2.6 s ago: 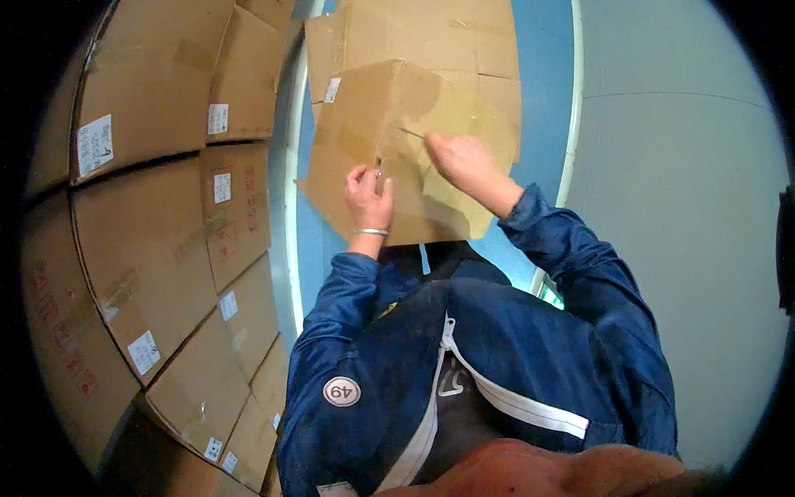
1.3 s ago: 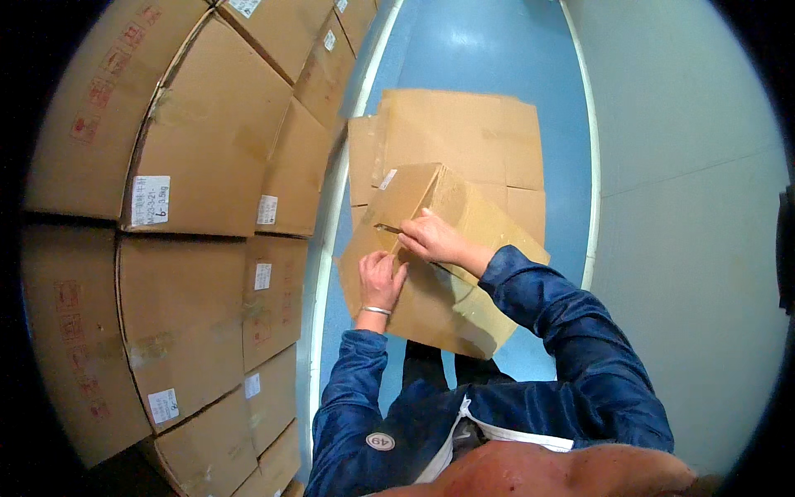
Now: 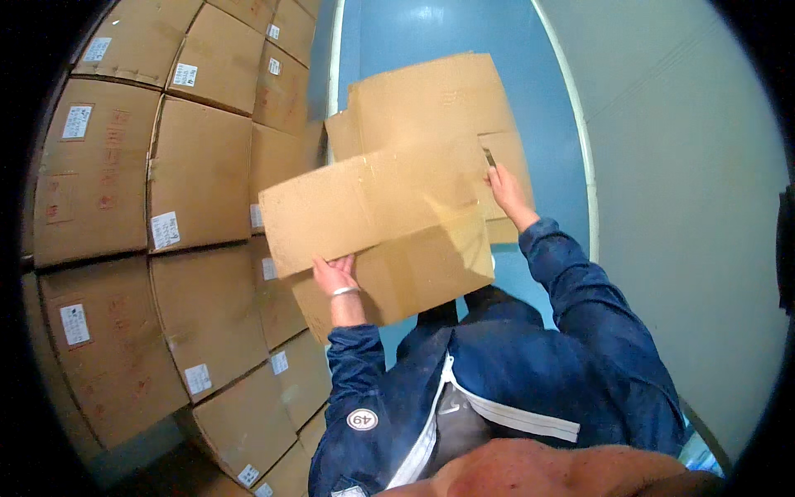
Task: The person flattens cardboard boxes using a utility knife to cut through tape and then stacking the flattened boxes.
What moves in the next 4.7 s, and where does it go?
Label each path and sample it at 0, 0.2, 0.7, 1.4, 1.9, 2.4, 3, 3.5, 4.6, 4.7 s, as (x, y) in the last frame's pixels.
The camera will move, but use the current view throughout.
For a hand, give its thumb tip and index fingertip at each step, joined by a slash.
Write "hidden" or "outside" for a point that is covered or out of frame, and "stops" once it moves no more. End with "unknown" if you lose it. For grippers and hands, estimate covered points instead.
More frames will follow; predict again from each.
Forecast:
brown cardboard box: (383, 234) (368, 226) (386, 208) (387, 231) (384, 235) (388, 240) (391, 240) (395, 240) (413, 227) (410, 223)
black utility knife: (492, 164) (484, 160) (535, 190) (509, 296) (427, 253) (412, 254) (446, 258) (484, 262) hidden hidden
left hand: (310, 254)/(318, 249) (261, 261)/(273, 251) (269, 231)/(283, 225) (283, 237)/(296, 232) (306, 236)/(310, 231) (314, 236)/(321, 232) (316, 233)/(325, 233) (317, 231)/(322, 230) (319, 219)/(325, 213) (320, 222)/(327, 217)
right hand: (491, 167)/(491, 172) (485, 163)/(477, 167) (537, 183)/(525, 197) (508, 292)/(512, 293) (443, 264)/(447, 262) (432, 261)/(436, 258) (462, 274)/(466, 271) (497, 278)/(500, 276) (438, 234)/(434, 228) (431, 232)/(427, 225)

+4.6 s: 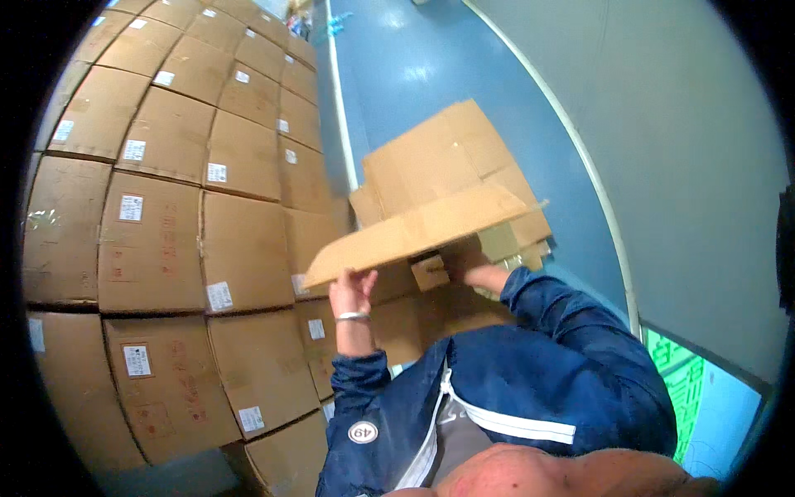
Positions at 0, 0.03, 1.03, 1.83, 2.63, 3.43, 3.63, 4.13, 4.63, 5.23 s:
brown cardboard box: (422, 258) (420, 255) (446, 259) (444, 241) (425, 243) (400, 257) (399, 254) (406, 257) (446, 256) (464, 259)
black utility knife: hidden hidden hidden (457, 249) (456, 263) (437, 241) (434, 228) (482, 198) (535, 165) (578, 197)
left hand: (348, 266)/(353, 262) (350, 269)/(354, 265) (429, 271)/(416, 252) (419, 248)/(402, 223) (396, 269)/(374, 254) (411, 328)/(381, 310) (422, 339)/(390, 319) (400, 352)/(377, 323) (393, 366)/(377, 332) (393, 371)/(387, 332)
right hand: (454, 266)/(451, 262) (449, 266)/(445, 262) (469, 288)/(465, 279) (471, 266)/(472, 260) (464, 264)/(462, 259) (450, 237)/(441, 233) (451, 225)/(434, 223) (491, 190)/(493, 174) (529, 180)/(528, 178) (561, 204)/(563, 203)

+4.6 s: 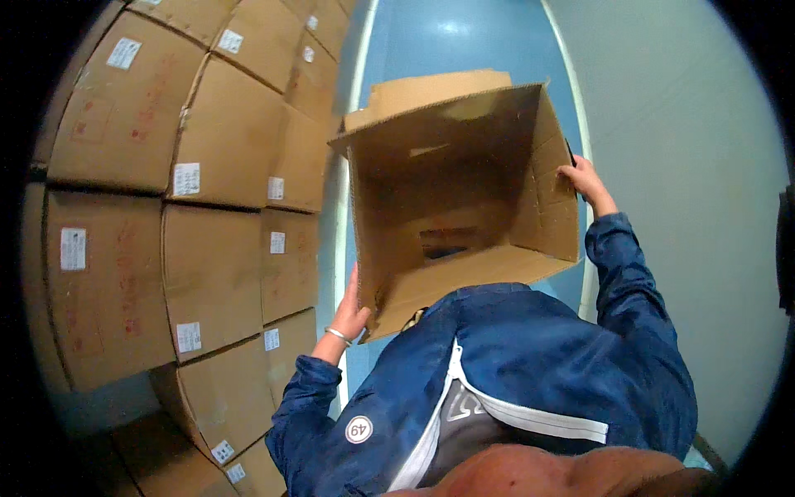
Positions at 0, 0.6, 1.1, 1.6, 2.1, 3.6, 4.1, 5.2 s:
brown cardboard box: (460, 205) (478, 216) (498, 205) (508, 156) (517, 202) (473, 194) (478, 181) (506, 166)
black utility knife: (573, 159) (592, 205) (608, 211) (626, 217) (647, 225) (614, 293) (604, 299) (615, 180)
left hand: (363, 305)/(356, 262) (368, 311)/(379, 266) (388, 280)/(400, 228) (481, 230)/(469, 178) (380, 220)/(368, 212) (432, 202)/(445, 198) (430, 141)/(433, 138) (471, 155)/(465, 138)
right hand: (562, 169)/(559, 167) (576, 203)/(575, 204) (453, 219)/(457, 198) (523, 151)/(524, 138) (631, 223)/(632, 220) (618, 273)/(613, 285) (609, 277)/(605, 290) (601, 177)/(608, 184)

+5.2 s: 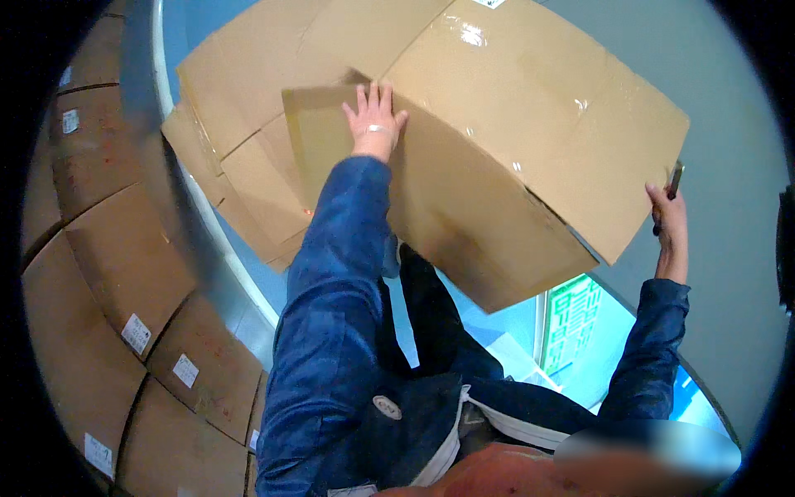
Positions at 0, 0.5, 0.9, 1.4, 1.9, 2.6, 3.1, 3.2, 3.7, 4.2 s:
brown cardboard box: (491, 147) (457, 145) (452, 168) (421, 161) (336, 153) (338, 115) stops
black utility knife: (670, 195) (668, 154) (693, 162) hidden (627, 36) (554, 287) (673, 433) (670, 445) (652, 460) (632, 465)
left hand: (405, 116)/(386, 84) (387, 255)/(377, 270) (408, 245)/(430, 244) (362, 297)/(388, 284) (334, 285)/(348, 266) (400, 282)/(399, 276) (530, 420)/(525, 386) (598, 475)/(604, 449) outside (647, 494)/(645, 493)
right hand: (651, 183)/(655, 192) (646, 137)/(652, 131) (663, 143)/(662, 138) (743, 88)/(737, 83) (594, 29)/(593, 39) (542, 292)/(539, 291) (695, 420)/(658, 450) (689, 441)/(652, 466) (649, 468)/(641, 451) (636, 473)/(605, 476)

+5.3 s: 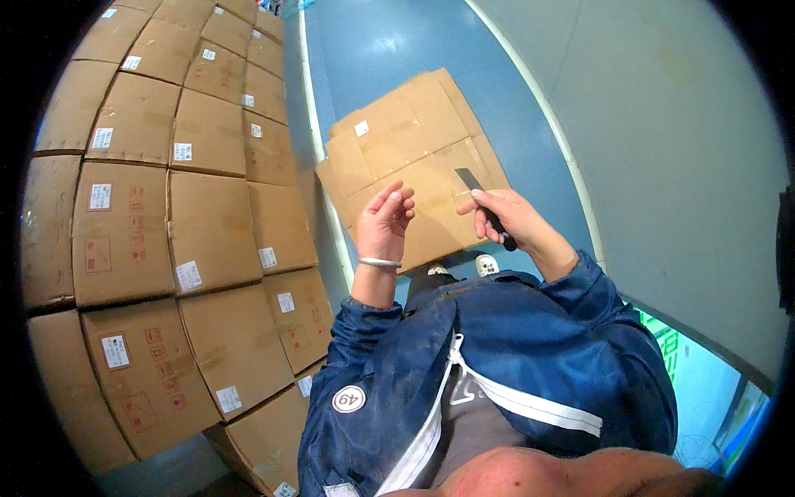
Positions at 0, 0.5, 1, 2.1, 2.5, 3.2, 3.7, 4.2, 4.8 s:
black utility knife: (486, 209) (509, 209) (470, 227) (448, 444) (408, 425) (423, 467) outside outside outside
left hand: (396, 192)/(400, 185) (384, 274)/(383, 267) (426, 331)/(423, 331) (538, 402)/(539, 398) (525, 412)/(525, 409) (547, 431)/(548, 428) (510, 490)/(512, 486) outside/(530, 494) outside
right hand: (479, 191)/(464, 212) (505, 193)/(491, 212) (461, 225)/(460, 228) (447, 444)/(449, 442) (412, 428)/(415, 424) (431, 471)/(435, 465) outside/(425, 496) outside outside

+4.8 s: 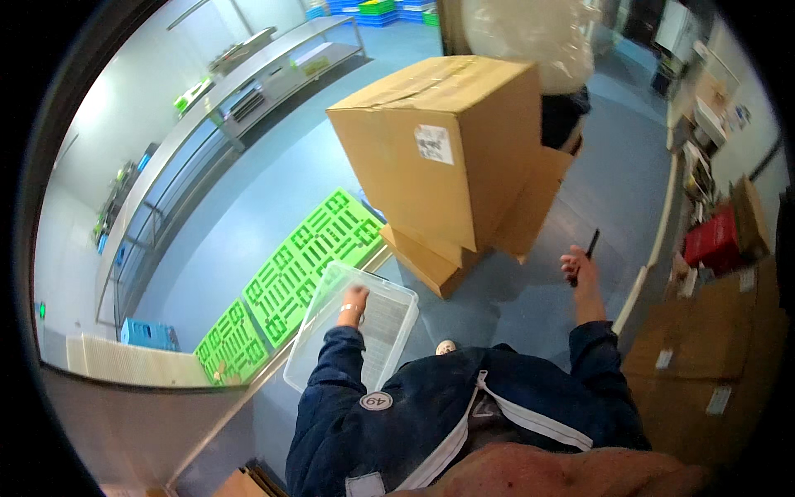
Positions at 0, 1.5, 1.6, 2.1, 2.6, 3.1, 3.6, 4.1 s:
black utility knife: (586, 255) hidden hidden (271, 250) (194, 392) (179, 437) hidden hidden
brown cardboard box with taped seam: (441, 149) (394, 172) (351, 222) (288, 426) outside outside outside outside
left hand: (375, 288)/(372, 289) (259, 213)/(257, 211) (224, 324)/(221, 313) outside outside outside outside outside
right hand: (582, 251)/(577, 253) (478, 100)/(478, 102) (434, 110)/(433, 113) (264, 262)/(264, 269) (194, 398)/(196, 398) (182, 442)/(184, 443) (175, 467)/(178, 466) (180, 481)/(183, 478)

